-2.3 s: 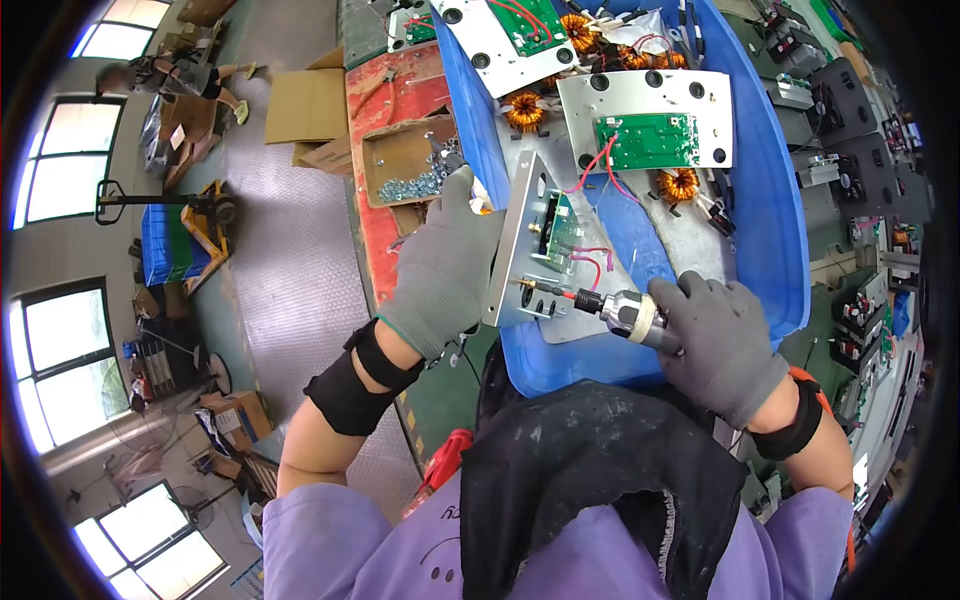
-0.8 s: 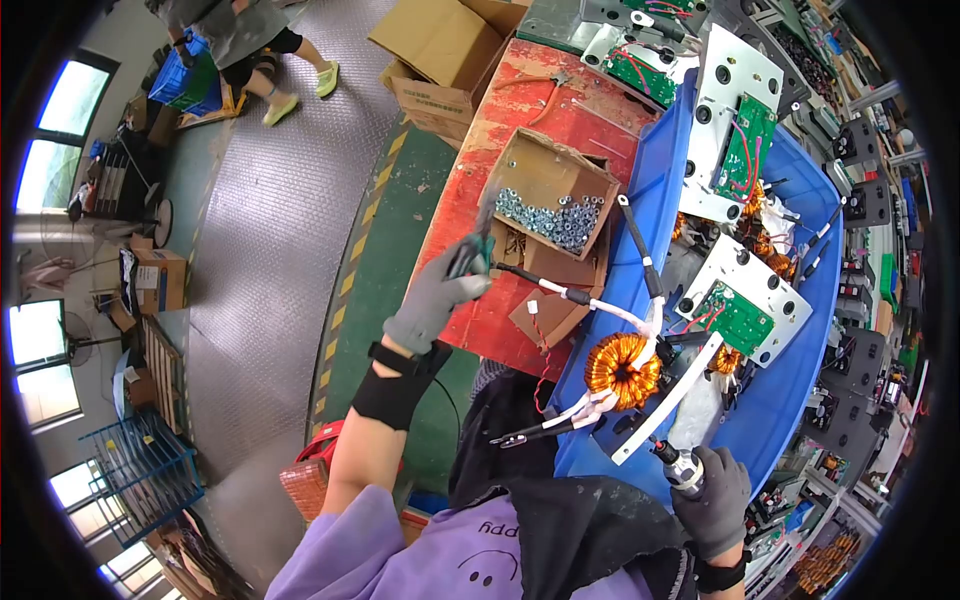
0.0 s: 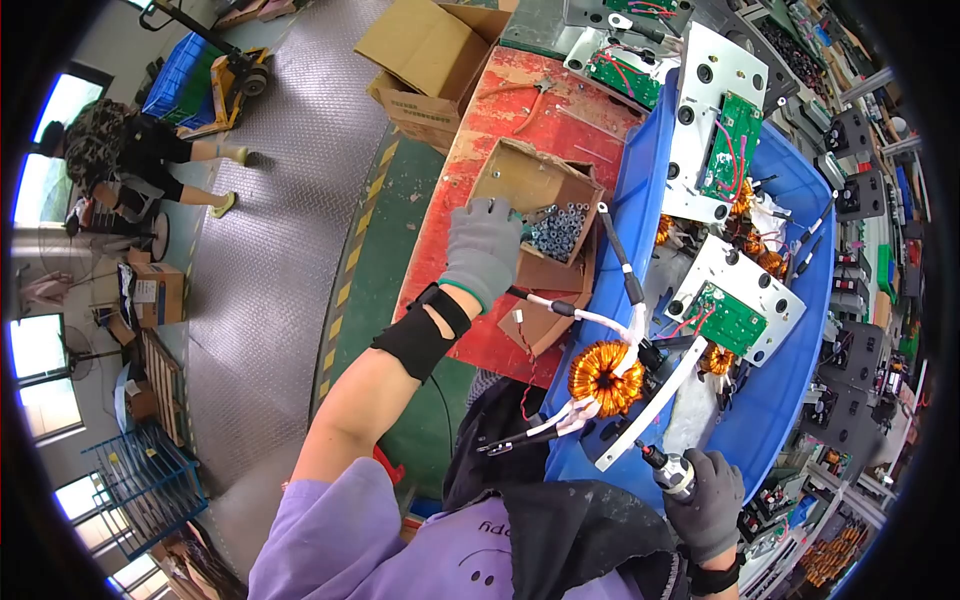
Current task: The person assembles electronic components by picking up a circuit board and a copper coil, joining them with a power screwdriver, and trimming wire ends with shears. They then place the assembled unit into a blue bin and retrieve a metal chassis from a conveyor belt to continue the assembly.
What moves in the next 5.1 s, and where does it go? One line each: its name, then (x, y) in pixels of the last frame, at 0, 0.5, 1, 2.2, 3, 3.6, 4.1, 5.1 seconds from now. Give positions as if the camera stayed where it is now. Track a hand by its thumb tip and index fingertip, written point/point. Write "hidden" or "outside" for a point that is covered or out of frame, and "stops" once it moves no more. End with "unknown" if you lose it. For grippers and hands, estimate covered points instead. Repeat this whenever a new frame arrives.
green-handled shears: (523, 228) (503, 497) (554, 465) (428, 383) (499, 238) (511, 229) (458, 342) (564, 465)
left hand: (500, 248)/(506, 230) (461, 530)/(479, 510) (526, 510)/(526, 492) (411, 434)/(422, 408) (475, 259)/(478, 244) (485, 254)/(486, 244) (428, 403)/(450, 371) (526, 512)/(534, 479)
right hand: (670, 488)/(689, 458) (673, 486)/(687, 453) (677, 478)/(692, 447) (678, 481)/(693, 445) (678, 477)/(694, 446) (678, 476)/(694, 446) (679, 483)/(694, 445) (684, 484)/(700, 440)

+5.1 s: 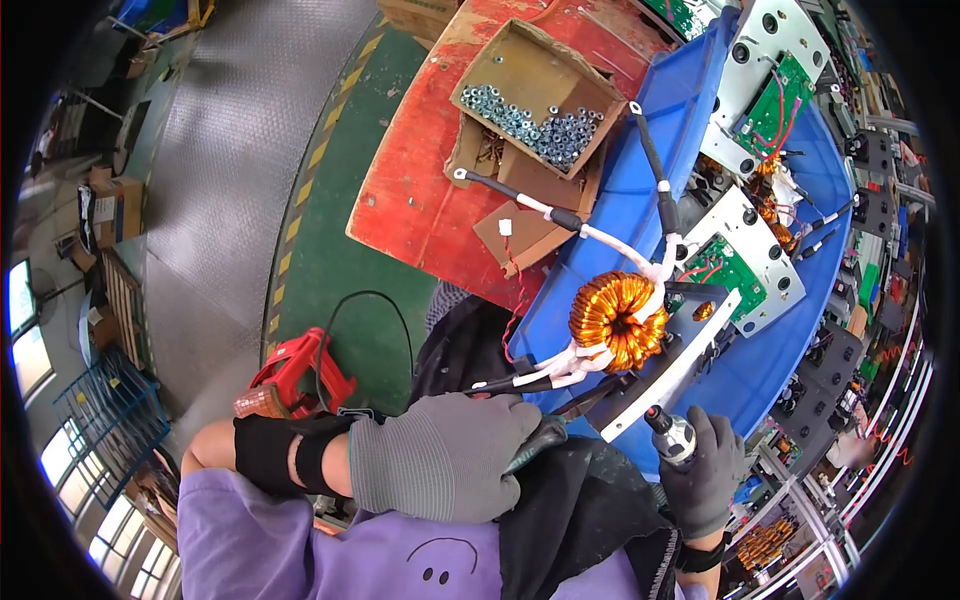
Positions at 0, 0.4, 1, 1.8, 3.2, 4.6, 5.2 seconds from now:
green-handled shears: (552, 427) (499, 430) (374, 267) (528, 116) (558, 119) (540, 427) (553, 429)
left hand: (503, 484)/(512, 439) (439, 480)/(458, 442) (372, 298)/(363, 278) (488, 147)/(505, 127) (522, 134)/(526, 126) (479, 493)/(520, 456) (478, 492)/(513, 452)

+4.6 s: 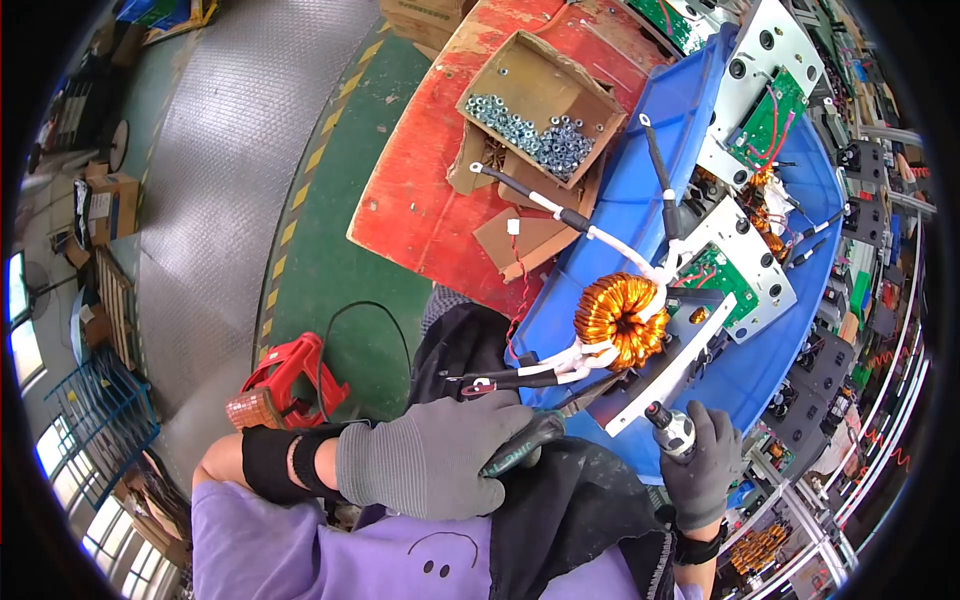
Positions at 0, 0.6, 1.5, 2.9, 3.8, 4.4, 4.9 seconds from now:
power screwdriver with orange hose: (675, 432) (675, 434) (673, 427) (519, 554) (854, 208) (813, 228) (797, 262)
green-handled shears: (546, 424) (559, 426) (554, 420) (438, 214) stops
left hand: (486, 491)/(525, 454) (486, 489)/(519, 450) (467, 477)/(500, 441) (481, 474)/(469, 463) (838, 252)/(844, 205) (811, 257)/(810, 214) (789, 325)/(793, 289)
right hand: (670, 441)/(694, 405) (677, 443)/(701, 407) (688, 448)/(708, 419) (529, 577)/(545, 579) (677, 566)/(698, 571) (665, 571)/(684, 573) (618, 590)/(642, 595)

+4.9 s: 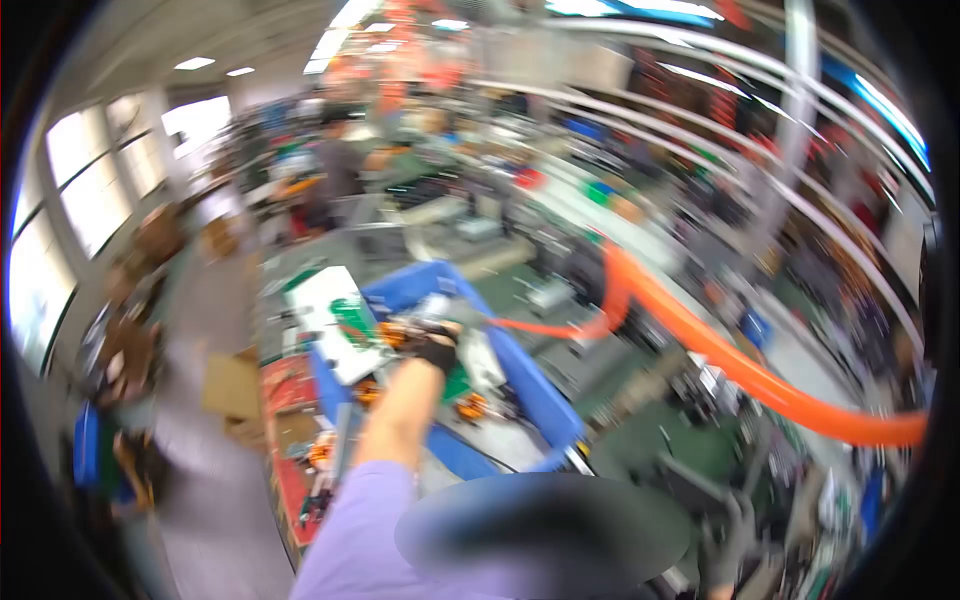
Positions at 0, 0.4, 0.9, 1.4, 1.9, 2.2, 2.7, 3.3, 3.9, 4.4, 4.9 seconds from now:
power screwdriver with orange hose: (454, 315) hidden hidden hidden (432, 325) stops
L-shaped metal chassis with heat sink: (693, 486) (693, 486) (693, 486) (693, 486) (693, 486) (755, 517) (757, 467) (837, 474) stops
L-shaped metal chassis with heat sink: (752, 545) (752, 545) (752, 545) (752, 545) (752, 545) (770, 562) (771, 563) (769, 561) (795, 560) (792, 528) (791, 526)
gray vented panel with small circuit board: hidden (807, 463) (807, 463) (807, 463) (807, 463) (807, 463) (807, 463) (803, 474) (823, 472) (777, 493) (780, 499)
green conveyor pallet: (675, 457) (675, 457) (688, 469) (681, 492) (693, 493) (713, 504) stops
left hand: (487, 331)/(471, 322) (557, 321)/(546, 293) (599, 462)/(605, 440) (621, 502)/(620, 450) (648, 503)/(650, 477) (733, 513)/(740, 498) (711, 488)/(725, 464) (775, 493)/(789, 483) (803, 515)/(800, 518) (745, 535)/(755, 531) (755, 553)/(767, 539)
right hand: (705, 527)/(724, 495) outside/(713, 591) (732, 595)/(751, 588) (732, 599)/(756, 586) (786, 566)/(797, 559) (791, 554)/(796, 561) (793, 551)/(795, 557) (790, 555)/(796, 552) (813, 563)/(821, 555) (818, 507)/(818, 506) (818, 502)/(817, 504)

